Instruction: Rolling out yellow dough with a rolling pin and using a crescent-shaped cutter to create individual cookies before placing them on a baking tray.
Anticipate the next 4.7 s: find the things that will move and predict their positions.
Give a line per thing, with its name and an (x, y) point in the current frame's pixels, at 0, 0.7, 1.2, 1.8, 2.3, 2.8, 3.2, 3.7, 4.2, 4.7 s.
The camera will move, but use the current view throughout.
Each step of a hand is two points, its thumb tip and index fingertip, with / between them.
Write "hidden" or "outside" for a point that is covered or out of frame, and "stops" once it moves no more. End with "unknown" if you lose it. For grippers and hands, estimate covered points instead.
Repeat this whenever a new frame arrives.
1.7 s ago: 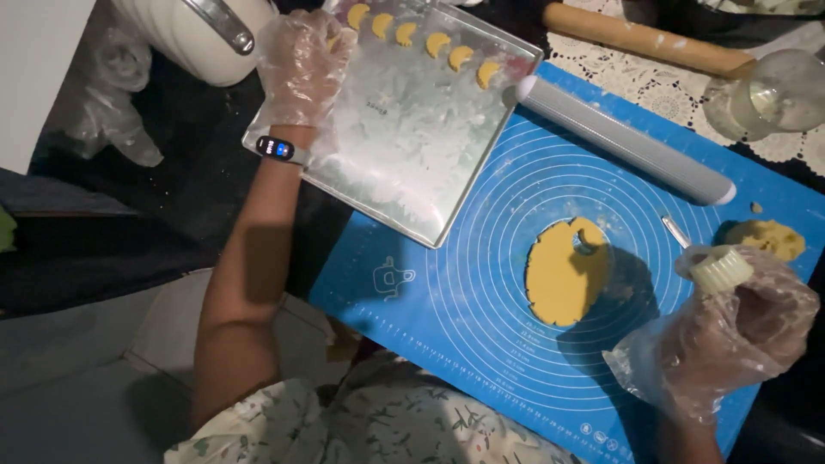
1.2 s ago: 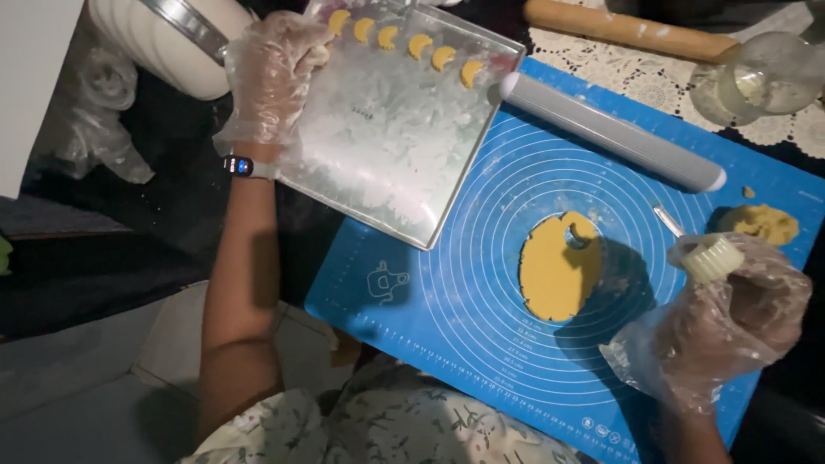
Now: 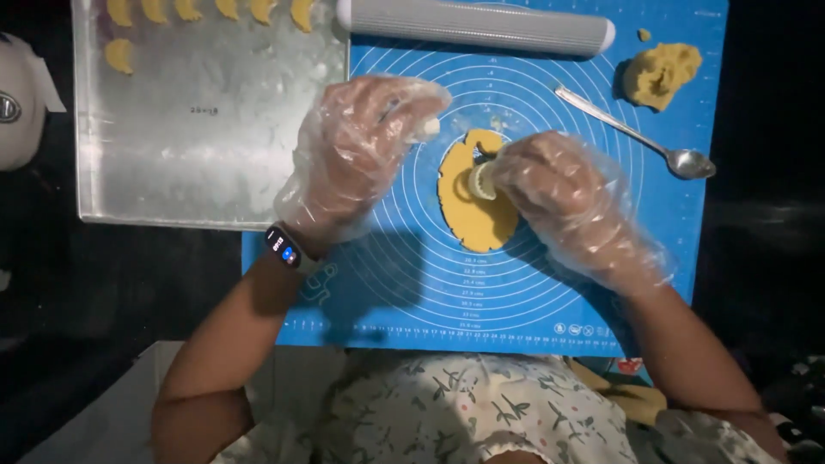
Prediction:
white crescent cookie cutter: (482, 180) (455, 171) (459, 170) (462, 168) (464, 164) (466, 164) (464, 160) (468, 164) (466, 159) (466, 154)
left hand: (427, 125)/(428, 92) (419, 113)/(438, 105) (476, 186)/(485, 152) (471, 190)/(479, 143) (473, 179)/(476, 140) (480, 180)/(480, 137) (440, 132)/(442, 113) (468, 161)/(460, 148) (468, 160)/(453, 156) (473, 148)/(432, 158)
right hand: (502, 171)/(501, 160) (462, 160)/(465, 155) (542, 130)/(520, 122) (538, 142)/(525, 127) (537, 145)/(527, 128) (533, 146)/(526, 131) (478, 170)/(490, 157) (463, 168)/(483, 154) (460, 178)/(488, 164) (457, 176)/(482, 160)

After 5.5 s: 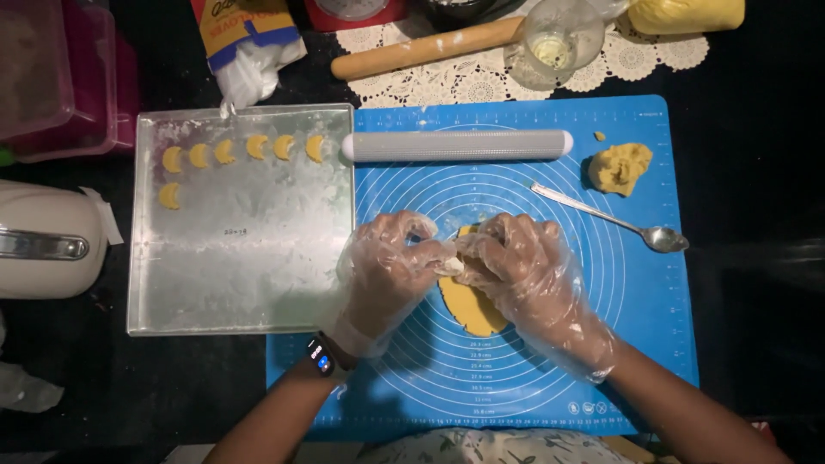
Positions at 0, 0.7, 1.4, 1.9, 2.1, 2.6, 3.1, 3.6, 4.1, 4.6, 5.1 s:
white crescent cookie cutter: (460, 256) (455, 259) (454, 260) (460, 252) (476, 238) (462, 252) (461, 264) (461, 267) (456, 271) stops
yellow crescent cookie: hidden hidden hidden hidden (461, 237) (456, 248) (454, 264) hidden hidden hidden hidden
left hand: (459, 251)/(433, 266) (420, 227)/(421, 241) (411, 227)/(406, 221) (411, 228)/(405, 222) (412, 222)/(411, 214) (430, 249)/(441, 228) (444, 268)/(476, 242) (456, 287)/(457, 255) (446, 275)/(468, 255) (444, 278)/(462, 265) (451, 274)/(462, 259)
right hand: (456, 271)/(469, 248) (455, 265)/(468, 250) (455, 270)/(459, 248) (460, 255)/(475, 247) (464, 255)/(495, 243) (472, 269)/(489, 239) (465, 275)/(478, 246) (464, 293)/(472, 258) (455, 290)/(461, 270) (449, 288)/(471, 284) (456, 297)/(462, 282)

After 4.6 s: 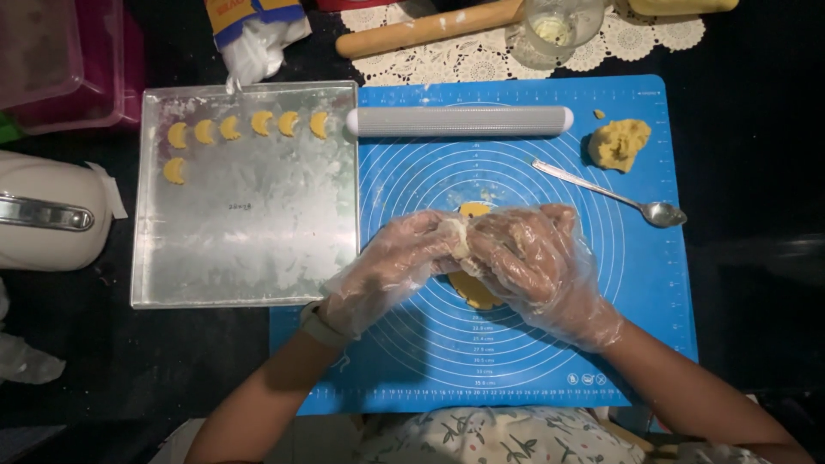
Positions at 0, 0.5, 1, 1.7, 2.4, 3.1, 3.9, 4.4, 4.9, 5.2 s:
white crescent cookie cutter: (463, 241) (460, 241) (465, 242) (466, 252) (476, 257) (481, 266) (483, 269) (483, 268) (489, 250) (500, 235)
left hand: (452, 244)/(469, 233) (459, 242)/(469, 229) (465, 254)/(477, 242) (478, 262)/(473, 255) (464, 272)/(469, 257) (472, 277)/(476, 266) (472, 282)/(482, 274) (482, 271)/(496, 260) (459, 259)/(456, 247) (454, 246)/(455, 236)
right hand: (459, 249)/(479, 246) (465, 259)/(470, 246) (475, 266)/(475, 247) (469, 283)/(468, 259) (476, 288)/(473, 264) (477, 306)/(469, 283) (469, 292)/(471, 260) (470, 302)/(461, 287) (481, 263)/(490, 258) (494, 255)/(505, 256)

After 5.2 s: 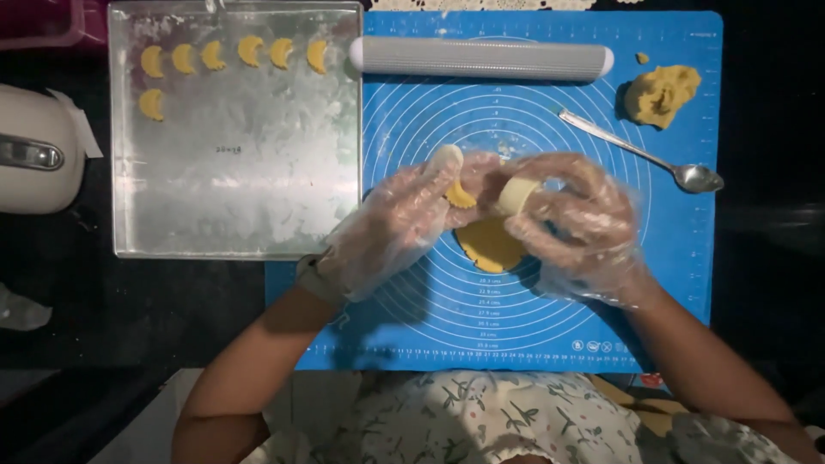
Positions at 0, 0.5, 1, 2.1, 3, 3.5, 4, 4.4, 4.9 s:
white crescent cookie cutter: (517, 196) (540, 166) (538, 170) (530, 174) (530, 169) (537, 166) (552, 162) (595, 131) (559, 153)
yellow crescent cookie: (459, 195) (444, 189) hidden (214, 139) (190, 99) stops
left hand: (463, 205)/(465, 194) (444, 159)/(476, 148) (258, 145)/(269, 99) (238, 125)/(203, 127) (194, 105)/(158, 63) (136, 119)/(141, 102) (190, 107)/(178, 109) (390, 115)/(392, 83) (435, 146)/(405, 118)
right hand: (508, 218)/(521, 219) (530, 176)/(541, 165) (531, 176)/(536, 167) (521, 178)/(531, 176) (526, 173)/(532, 170) (534, 170)/(538, 163) (544, 168)/(554, 162) (585, 146)/(598, 135) (565, 176)/(588, 137)

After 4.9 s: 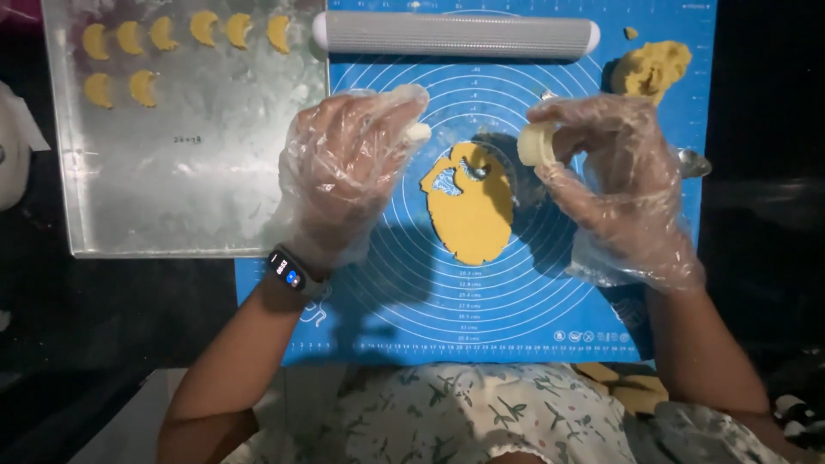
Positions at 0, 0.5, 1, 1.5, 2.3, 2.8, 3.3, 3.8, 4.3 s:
white crescent cookie cutter: (536, 144) (484, 200) (486, 187) (487, 191) (493, 191) (495, 199) stops
left hand: (409, 134)/(374, 104) (485, 223)/(470, 166) (471, 199)/(463, 168) (412, 143)/(409, 123) (460, 195)/(474, 173) (464, 212)/(462, 201) (468, 209)/(468, 200) (484, 206)/(466, 224) (456, 208)/(458, 212)
right hand: (543, 169)/(567, 127) (503, 217)/(494, 191) (511, 199)/(514, 177) (505, 213)/(508, 180) (537, 187)/(530, 176) (508, 204)/(502, 194) (503, 212)/(502, 202) (498, 213)/(500, 204) (502, 214)/(504, 212)

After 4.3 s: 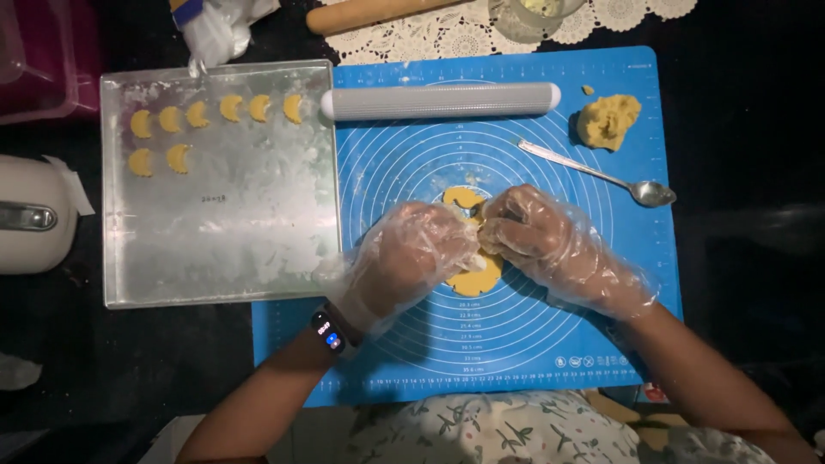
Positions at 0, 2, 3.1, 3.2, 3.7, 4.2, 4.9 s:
left hand: (450, 241)/(451, 243) (448, 205)/(432, 203) (440, 192)/(420, 181) (437, 194)/(418, 186) (450, 214)/(449, 219) (475, 267)/(474, 217) (481, 268)/(466, 208)
right hand: (490, 242)/(492, 241) (489, 231)/(489, 232) (480, 241)/(481, 231) (479, 238)/(480, 234) (504, 254)/(503, 261) (504, 252)/(510, 246) (495, 276)/(495, 233)

